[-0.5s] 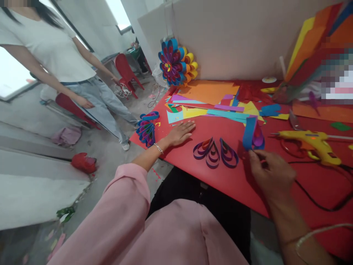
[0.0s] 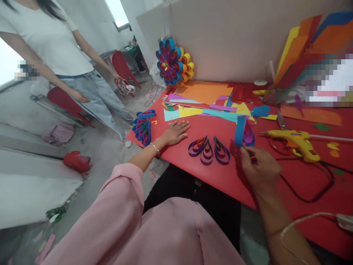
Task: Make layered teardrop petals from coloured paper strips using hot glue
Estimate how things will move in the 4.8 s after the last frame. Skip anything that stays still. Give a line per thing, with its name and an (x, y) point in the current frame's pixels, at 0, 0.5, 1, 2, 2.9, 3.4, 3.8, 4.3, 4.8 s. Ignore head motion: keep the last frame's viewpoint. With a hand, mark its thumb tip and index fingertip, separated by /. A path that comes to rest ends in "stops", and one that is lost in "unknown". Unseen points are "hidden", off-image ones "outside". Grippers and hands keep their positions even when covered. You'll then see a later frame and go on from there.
blue layered paper teardrop petal: (244, 132) (242, 133) (240, 132) (234, 116) (235, 113) (239, 113) stops
left hand: (186, 133)/(189, 125) (174, 128)/(176, 128) (174, 137)/(173, 141) (178, 138)/(177, 141) (176, 139)/(176, 142) (177, 140)/(176, 141) (176, 140)/(176, 140) (185, 125)/(185, 125) (198, 121)/(197, 123)
right hand: (242, 149)/(242, 150) (239, 149)/(241, 149) (240, 148)/(242, 149) (232, 127)/(233, 128) (235, 122)/(232, 120) (232, 147)/(227, 143) (239, 186)/(234, 180) (247, 189)/(241, 183) (245, 168)/(240, 164)

